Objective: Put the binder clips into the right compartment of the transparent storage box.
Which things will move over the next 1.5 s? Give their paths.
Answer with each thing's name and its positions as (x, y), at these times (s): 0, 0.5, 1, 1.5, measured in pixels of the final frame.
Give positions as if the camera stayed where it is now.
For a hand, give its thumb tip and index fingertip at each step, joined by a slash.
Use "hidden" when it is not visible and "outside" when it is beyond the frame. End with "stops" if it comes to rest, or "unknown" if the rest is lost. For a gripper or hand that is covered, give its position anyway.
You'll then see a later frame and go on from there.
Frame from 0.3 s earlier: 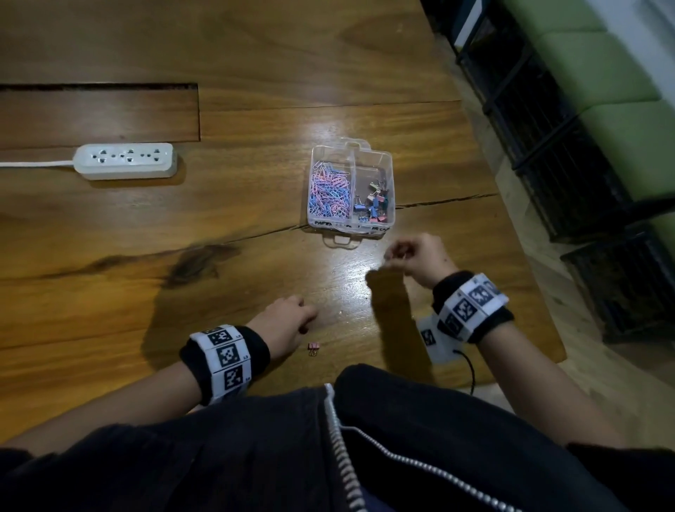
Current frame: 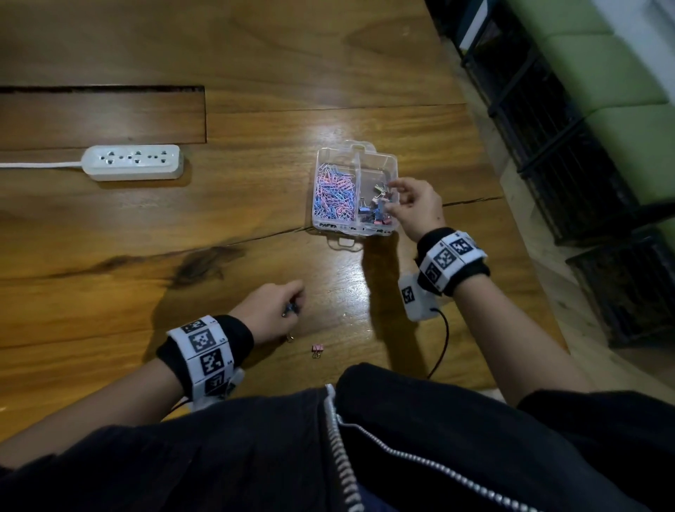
blue binder clip: (290, 308) (282, 332) (264, 319) (292, 287)
left hand: (297, 314)/(303, 312) (286, 339)/(295, 326) (273, 329)/(275, 325) (297, 303)/(301, 297)
right hand: (387, 203)/(387, 185) (313, 350)/(300, 329) (297, 349)/(278, 327) (353, 312)/(342, 306)

